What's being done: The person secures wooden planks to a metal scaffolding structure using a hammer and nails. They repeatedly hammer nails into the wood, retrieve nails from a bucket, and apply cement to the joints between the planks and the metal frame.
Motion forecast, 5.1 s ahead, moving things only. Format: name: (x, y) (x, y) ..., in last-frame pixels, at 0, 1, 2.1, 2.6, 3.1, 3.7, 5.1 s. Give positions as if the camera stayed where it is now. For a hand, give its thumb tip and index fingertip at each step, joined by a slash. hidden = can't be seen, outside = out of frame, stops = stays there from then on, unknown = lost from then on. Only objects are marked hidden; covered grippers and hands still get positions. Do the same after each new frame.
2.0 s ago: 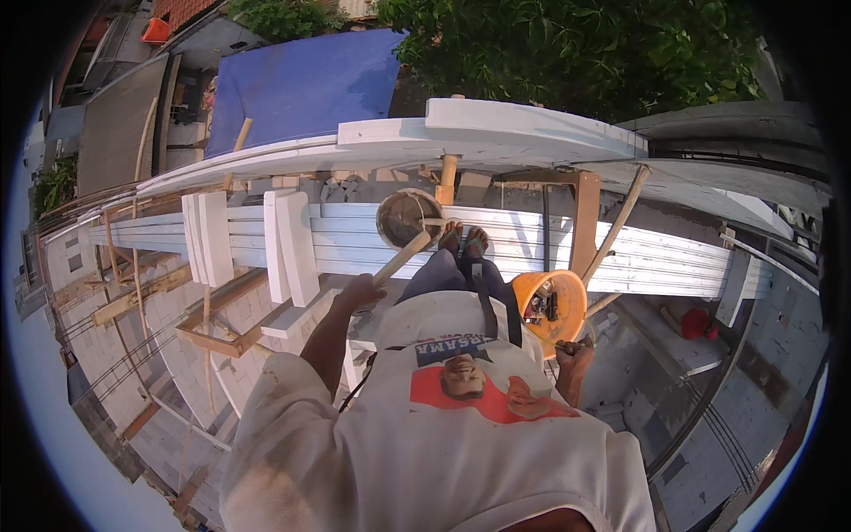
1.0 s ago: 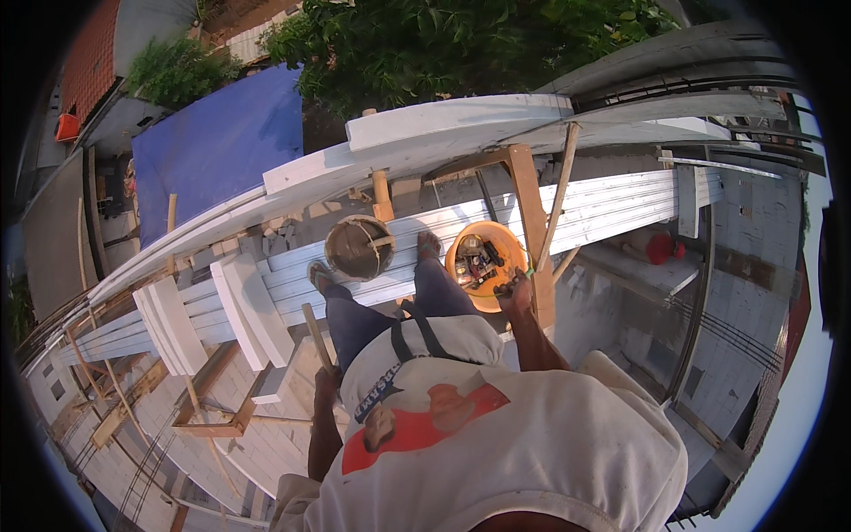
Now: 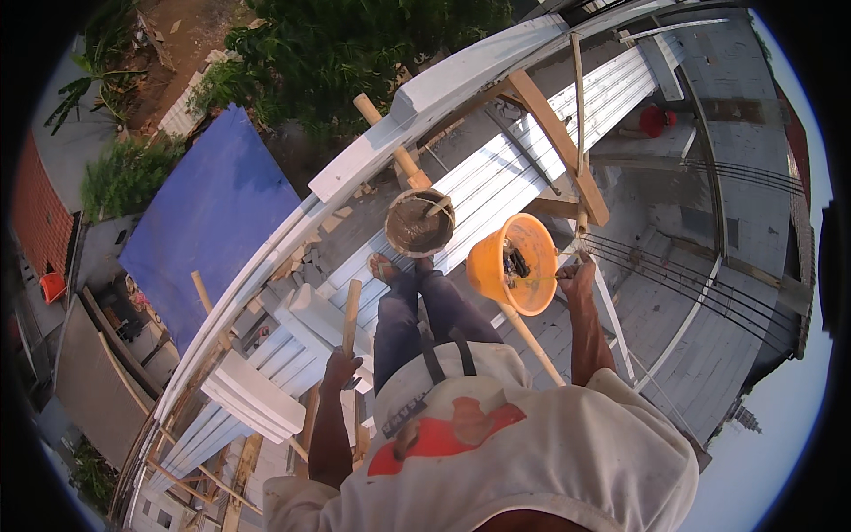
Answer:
claw hammer with wooden handle: (350, 327) (416, 303) (453, 326) (434, 321) (406, 319) (371, 369) (391, 376)
orange plastic tool bucket: (515, 265) (496, 205) stops
left hand: (361, 360)/(350, 359) (409, 322)/(401, 312) outside (331, 406)/(310, 381) (307, 399)/(283, 392) (236, 358)/(229, 353) (220, 321)/(211, 316)
right hand: (581, 250)/(577, 256) (513, 211)/(508, 217) (454, 340)/(454, 346) (437, 334)/(438, 336) (408, 332)/(412, 331) (371, 388)/(386, 381) (391, 398)/(402, 390)

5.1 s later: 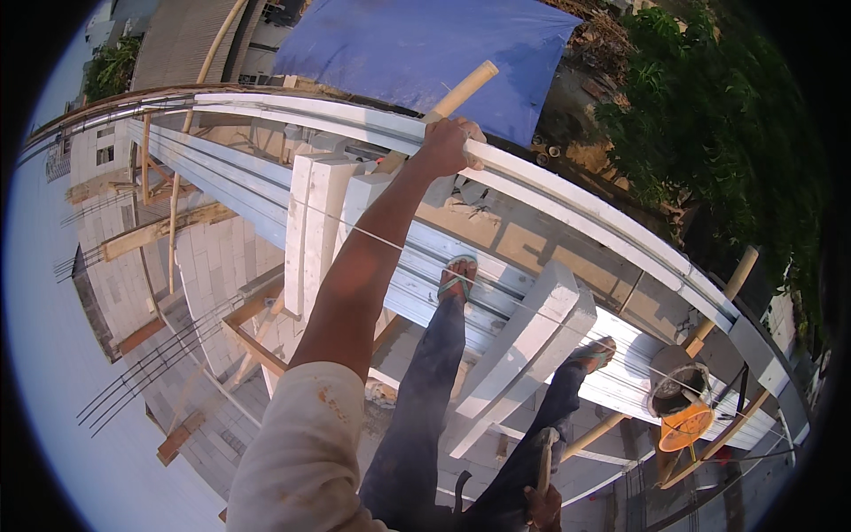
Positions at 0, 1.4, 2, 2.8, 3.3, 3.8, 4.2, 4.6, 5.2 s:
claw hammer with wooden handle: (544, 471) (521, 399) hidden hidden hidden (589, 437) (564, 427) (568, 382) (494, 128)
left hand: (479, 166)/(477, 143) (522, 406)/(514, 406) (526, 405)/(518, 402) (529, 411)/(518, 402) (539, 404)/(529, 391) (600, 434)/(595, 429) (581, 430)/(576, 419) (513, 320)/(516, 315) (420, 152)/(421, 148)
right hand: (525, 492)/(533, 489) (670, 421)/(668, 421) (674, 397)/(673, 399) (684, 397)/(684, 396) (673, 426)/(668, 427) (596, 450)/(593, 453) (578, 443)/(554, 437) (541, 400)/(555, 400) (497, 180)/(516, 158)

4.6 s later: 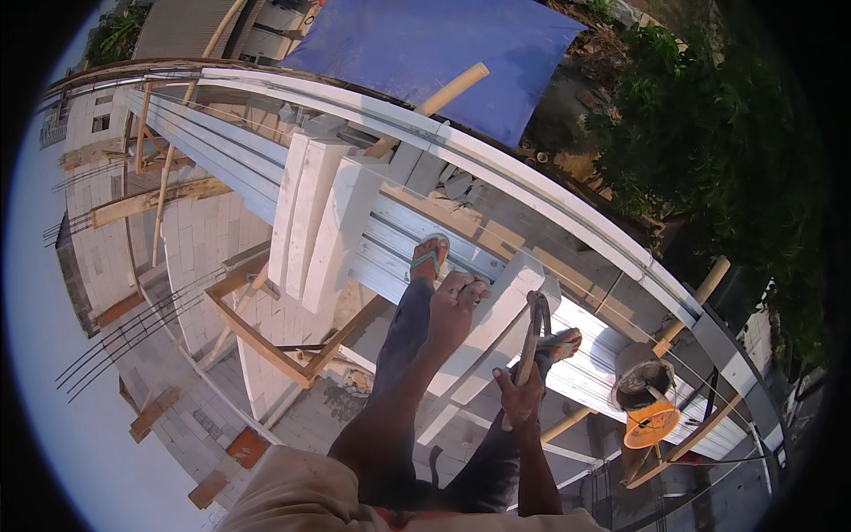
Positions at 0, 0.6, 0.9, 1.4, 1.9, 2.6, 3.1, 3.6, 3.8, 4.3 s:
claw hammer with wooden handle: (527, 356) (479, 118) (482, 111) (488, 105) (487, 107) (486, 108) (489, 107) (486, 167) stops
left hand: (478, 287)/(481, 284) (409, 131)/(411, 128) (421, 125)/(423, 120) (429, 128)/(427, 122) (437, 135)/(438, 131) stops
right hand: (500, 371)/(514, 373) (476, 163)/(495, 146) (481, 156)/(500, 139) (480, 155)/(500, 132) (480, 154)/(499, 132) (479, 154)/(498, 133) (476, 155)/(498, 133) (477, 189)/(500, 191) (482, 189)/(502, 196) (482, 181)/(504, 192)

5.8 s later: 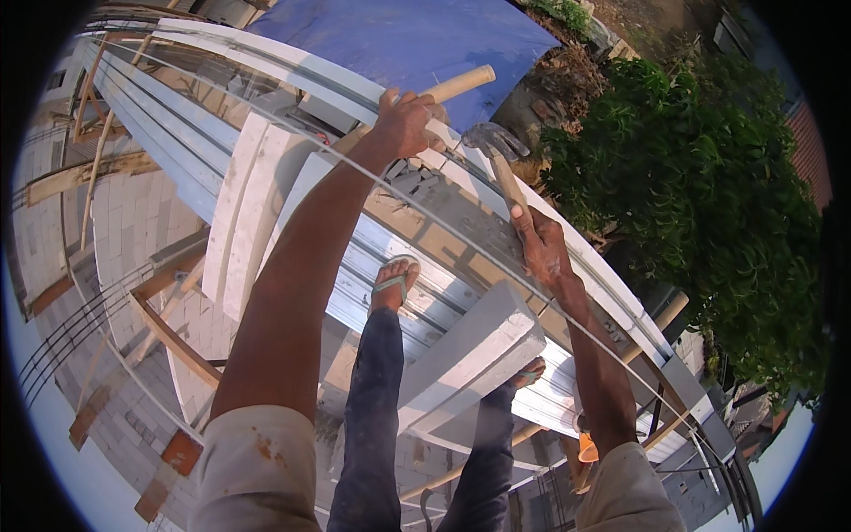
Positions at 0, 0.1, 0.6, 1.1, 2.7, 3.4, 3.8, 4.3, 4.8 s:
claw hammer with wooden handle: (508, 184) (504, 195) (521, 199) (504, 182) (508, 226) (532, 429) (527, 390) (528, 387) (550, 394)
left hand: (436, 146)/(440, 120) (436, 145)/(441, 120) (439, 146)/(444, 122) (436, 145)/(441, 120) (437, 146)/(443, 122) (409, 290)/(423, 256) (394, 420)/(382, 378) (432, 451)/(412, 423) (362, 420)/(335, 382)
right hand: (512, 206)/(514, 226) (514, 217)/(510, 236) (522, 218)/(519, 232) (514, 199)/(518, 230) (518, 250)/(509, 273) (520, 436)/(513, 439) (516, 399)/(521, 396) (519, 405)/(526, 399) (592, 403)/(596, 399)

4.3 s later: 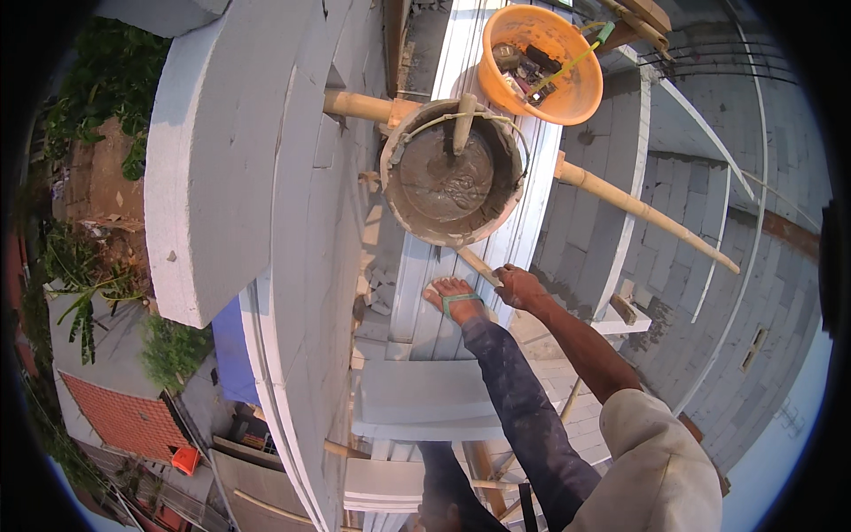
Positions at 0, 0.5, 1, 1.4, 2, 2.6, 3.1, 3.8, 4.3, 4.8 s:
mortar trowel with wooden handle: (460, 141) (460, 141) (490, 213) (360, 308) (276, 344) (393, 313) (472, 179) (378, 319) (280, 336) (359, 326)
left hand: (457, 511)/(429, 520) (462, 510)/(438, 515) (474, 495)/(442, 502) (459, 490)/(439, 495) (455, 493)/(438, 495) (453, 496)/(435, 498) stops
right hand: (502, 286)/(495, 270) (462, 160)/(455, 148) (511, 235)/(519, 235) (411, 340)/(400, 313) (325, 336)/(305, 321) (425, 330)/(418, 310) (484, 190)/(495, 188) (408, 339)/(415, 330) (308, 330)/(313, 345) (385, 336)/(393, 319)

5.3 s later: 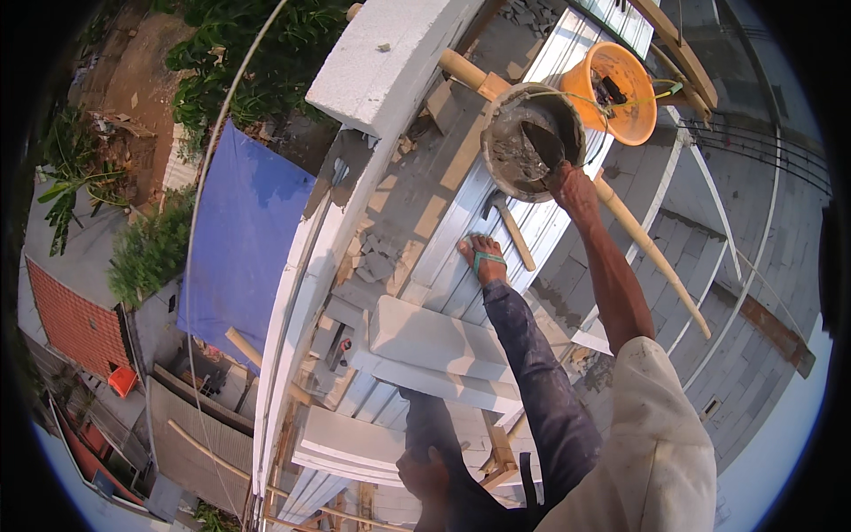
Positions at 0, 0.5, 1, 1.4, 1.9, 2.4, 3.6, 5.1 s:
mortar trowel with wooden handle: (549, 154) (546, 174) (423, 223) (346, 219) (385, 194) (449, 261) (510, 208) (373, 301)
right hand: (557, 176)/(562, 176) (550, 201)/(556, 192) (459, 238)/(463, 223) (393, 204)/(365, 197) (421, 230)/(412, 210) (463, 285)/(467, 268) (517, 235)/(527, 233) (399, 304)/(389, 295)

